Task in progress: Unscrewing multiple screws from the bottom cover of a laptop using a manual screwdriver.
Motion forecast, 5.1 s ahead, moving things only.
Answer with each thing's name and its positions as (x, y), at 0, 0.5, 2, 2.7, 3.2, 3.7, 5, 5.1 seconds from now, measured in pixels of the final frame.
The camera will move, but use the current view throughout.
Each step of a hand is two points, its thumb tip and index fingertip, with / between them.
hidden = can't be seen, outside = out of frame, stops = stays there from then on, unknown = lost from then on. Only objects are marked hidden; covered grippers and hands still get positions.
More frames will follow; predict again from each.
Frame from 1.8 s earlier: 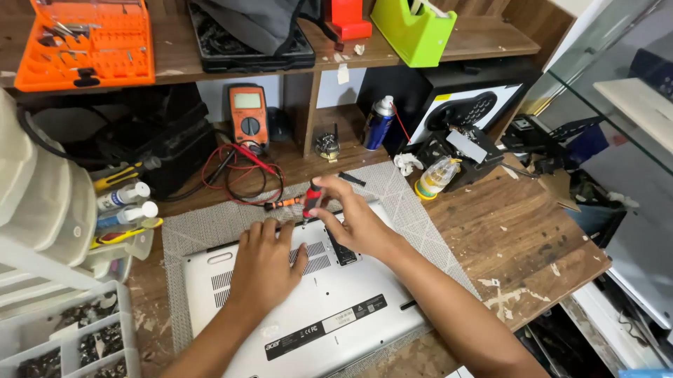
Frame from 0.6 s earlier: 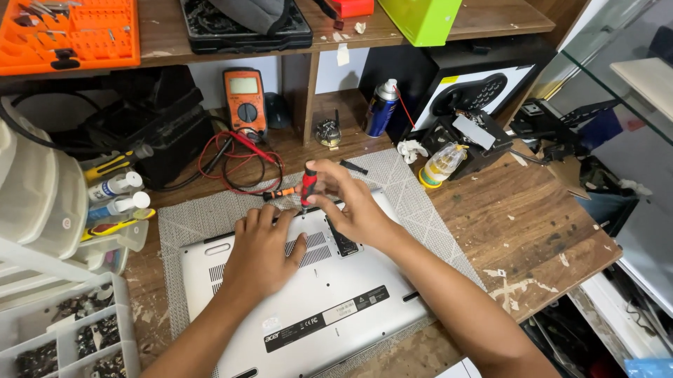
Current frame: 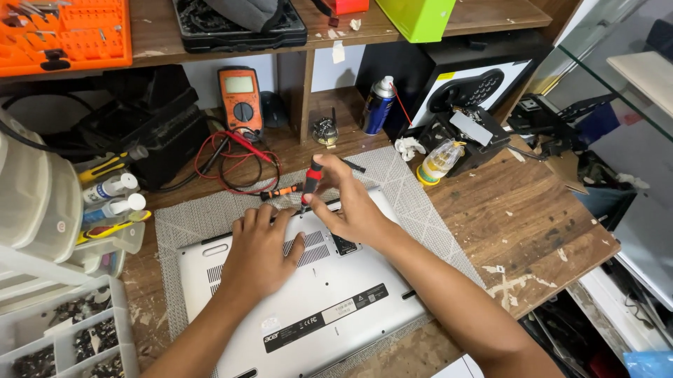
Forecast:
red and black screwdriver: (311, 184) (313, 185) (321, 180) (326, 170) (348, 161) stops
left hand: (300, 238)/(292, 214) (299, 238)/(292, 214) (295, 231)/(294, 206) (289, 221)/(293, 216) (316, 186)/(316, 184) (316, 185)/(320, 180) (231, 250)/(224, 238) (229, 247)/(218, 234)
right hand: (307, 198)/(313, 157) (308, 201)/(318, 161) (317, 190)/(338, 143) (324, 169)/(357, 129) (352, 143)/(376, 120) (354, 141)/(377, 121) (350, 145)/(375, 121) (350, 146)/(374, 122)

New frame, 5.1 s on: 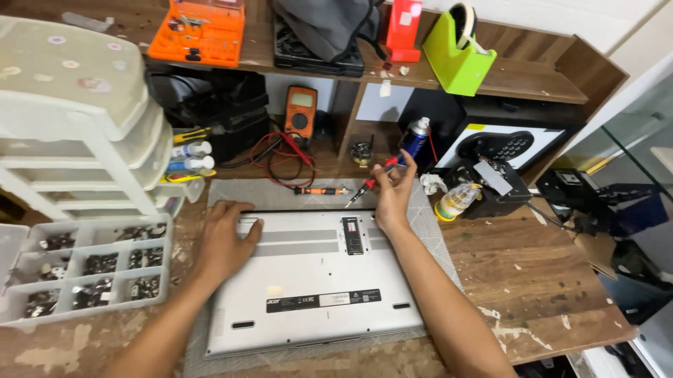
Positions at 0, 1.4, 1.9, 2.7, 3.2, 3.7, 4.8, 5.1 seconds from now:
red and black screwdriver: (372, 181) (339, 178) (243, 178) (228, 189) (224, 192) (240, 195) (239, 198) (230, 200)
left hand: (258, 223)/(252, 210) (251, 209)/(257, 213) (187, 197)/(232, 194) (182, 193)/(230, 189) (190, 200)/(233, 190) (203, 206)/(249, 199) (198, 200)/(251, 200) (203, 199)/(255, 202)
right hand: (378, 167)/(404, 152) (332, 170)/(354, 129) (235, 185)/(258, 142) (228, 196)/(238, 161) (224, 202)/(225, 167) (236, 205)/(243, 171) (234, 213)/(242, 175) (232, 212)/(229, 180)

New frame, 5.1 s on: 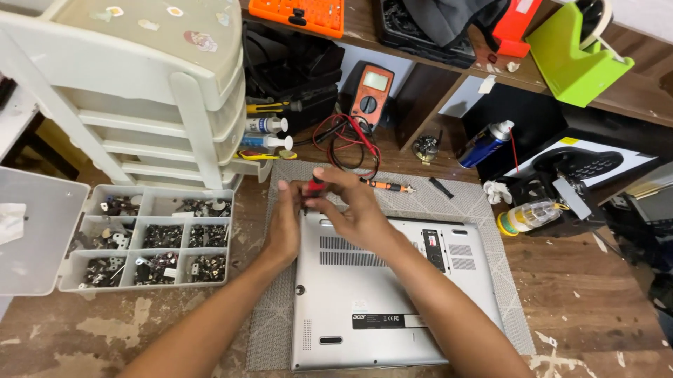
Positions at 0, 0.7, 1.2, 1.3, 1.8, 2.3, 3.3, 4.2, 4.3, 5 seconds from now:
red and black screwdriver: (312, 190) (319, 193) (322, 190) (322, 187) (328, 189) (327, 190) (328, 191) stops
left hand: (278, 183)/(322, 190) (277, 183)/(327, 194) (276, 184)/(328, 195) (278, 183)/(329, 194) (276, 183)/(327, 197) (276, 181)/(329, 195) (279, 183)/(328, 198) (283, 182)/(318, 186) (302, 186)/(325, 187) (337, 209)/(317, 188)
right hand: (310, 202)/(317, 169) (312, 210)/(330, 174) (318, 202)/(335, 169) (320, 199)/(332, 167) (320, 199)/(340, 168) (322, 200)/(339, 168) (325, 202)/(346, 176) (329, 201)/(353, 177) (332, 199)/(350, 170) (334, 198)/(352, 173)

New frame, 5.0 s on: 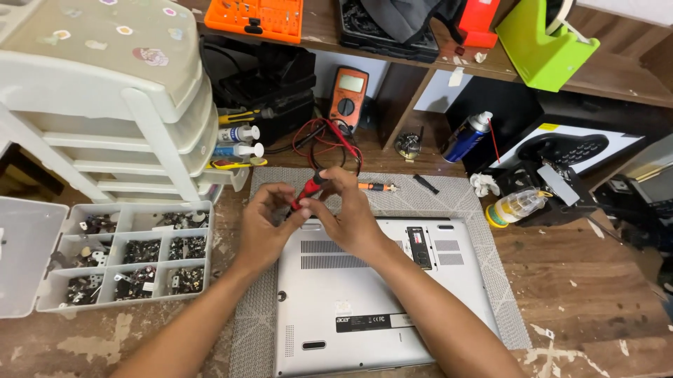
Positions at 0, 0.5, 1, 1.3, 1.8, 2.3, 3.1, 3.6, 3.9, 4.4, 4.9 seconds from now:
red and black screwdriver: (305, 193) (303, 198) (301, 196) (301, 199) (303, 196) (297, 200) (293, 214) (295, 206) (297, 203) (302, 201) (304, 196)
left hand: (312, 213)/(292, 193) (303, 206)/(297, 199) (297, 204)/(304, 200) (305, 206)/(292, 200) (305, 206)/(299, 191) (292, 202)/(303, 193) (303, 216)/(301, 199) (302, 209)/(295, 211) (300, 211)/(298, 202) (304, 208)/(294, 210) (299, 206)/(299, 203)
right hand: (307, 201)/(322, 175) (302, 207)/(320, 180) (302, 205)/(311, 176) (307, 206)/(321, 181) (306, 204)/(321, 177) (300, 211)/(310, 187) (297, 221)/(297, 207) (299, 213)/(307, 192) (305, 211)/(311, 189) (306, 208)/(320, 185) (305, 207)/(321, 180)

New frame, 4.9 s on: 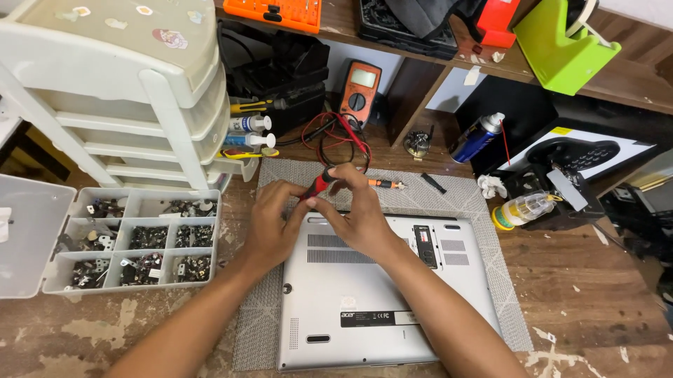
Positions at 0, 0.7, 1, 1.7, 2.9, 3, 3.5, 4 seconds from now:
red and black screwdriver: (314, 189) (308, 189) (303, 195) (302, 193) (288, 196) (288, 196) (290, 184) (276, 180)
left hand: (309, 198)/(309, 196) (306, 196)/(311, 197) (317, 204)/(299, 200) (314, 201)/(300, 185) (303, 194)/(286, 177) (306, 194)/(292, 179) (300, 195)/(292, 161) (282, 182)/(260, 151)
right hand: (315, 200)/(333, 174) (333, 188)/(317, 175) (325, 197)/(308, 184) (326, 197)/(307, 178) (311, 214)/(303, 208) (308, 217)/(303, 213) (306, 214)/(300, 212) (302, 219)/(295, 212)

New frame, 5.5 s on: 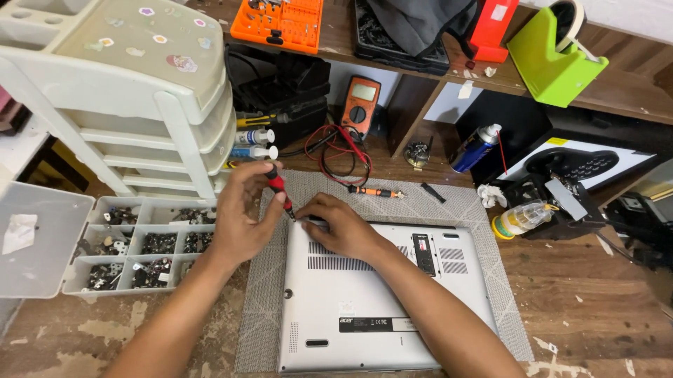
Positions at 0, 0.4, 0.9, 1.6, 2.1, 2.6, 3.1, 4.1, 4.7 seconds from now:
red and black screwdriver: (279, 190) (275, 191) (285, 190) (281, 189) (288, 198) stops
left hand: (281, 193)/(273, 163) (282, 193)/(266, 168) (282, 200)/(276, 164) (278, 197)/(265, 165) (283, 203)/(278, 175) (293, 202)/(281, 170) (288, 204)/(280, 169) (289, 207)/(292, 174) (288, 206)/(278, 176)

